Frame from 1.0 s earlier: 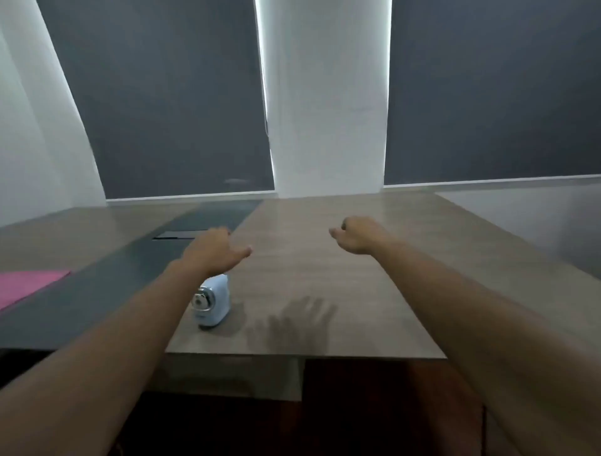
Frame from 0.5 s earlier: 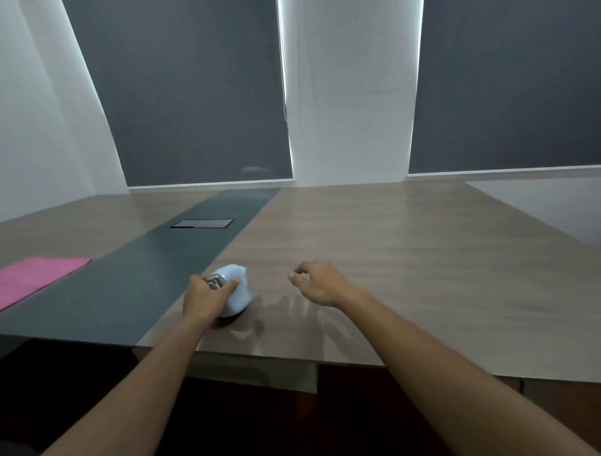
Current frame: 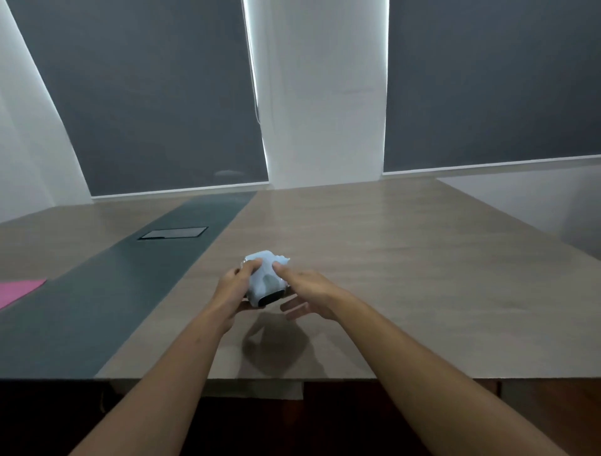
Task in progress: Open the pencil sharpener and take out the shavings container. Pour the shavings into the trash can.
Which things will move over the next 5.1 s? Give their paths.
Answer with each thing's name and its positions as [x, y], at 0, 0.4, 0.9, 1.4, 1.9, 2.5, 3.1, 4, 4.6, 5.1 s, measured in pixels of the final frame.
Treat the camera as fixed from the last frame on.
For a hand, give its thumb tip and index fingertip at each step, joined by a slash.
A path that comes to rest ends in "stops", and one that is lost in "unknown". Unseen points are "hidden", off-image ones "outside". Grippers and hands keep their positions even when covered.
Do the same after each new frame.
light blue pencil sharpener: [266, 278] [285, 276] [283, 286] [282, 297] [278, 314] hidden hidden hidden hidden hidden
translucent shavings container: hidden [304, 283] [320, 286] [352, 284] [526, 331] outside outside outside outside outside
left hand: [259, 262]/[261, 269] [279, 261]/[281, 262] [285, 281]/[269, 269] [292, 273]/[264, 261] [484, 286]/[453, 265] outside outside outside outside outside
right hand: [275, 264]/[275, 283] [304, 267]/[299, 277] [331, 276]/[329, 272] [364, 280]/[364, 272] [554, 332]/[548, 317] outside outside outside outside outside

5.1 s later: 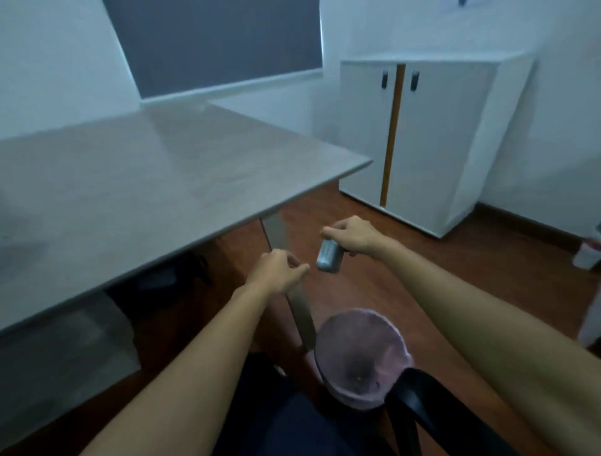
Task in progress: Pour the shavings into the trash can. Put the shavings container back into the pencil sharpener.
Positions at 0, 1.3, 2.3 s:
translucent shavings container: [330, 255] [1, 232] hidden
left hand: [310, 264]/[301, 268] outside outside
right hand: [320, 230]/[326, 241] outside/[23, 204] outside

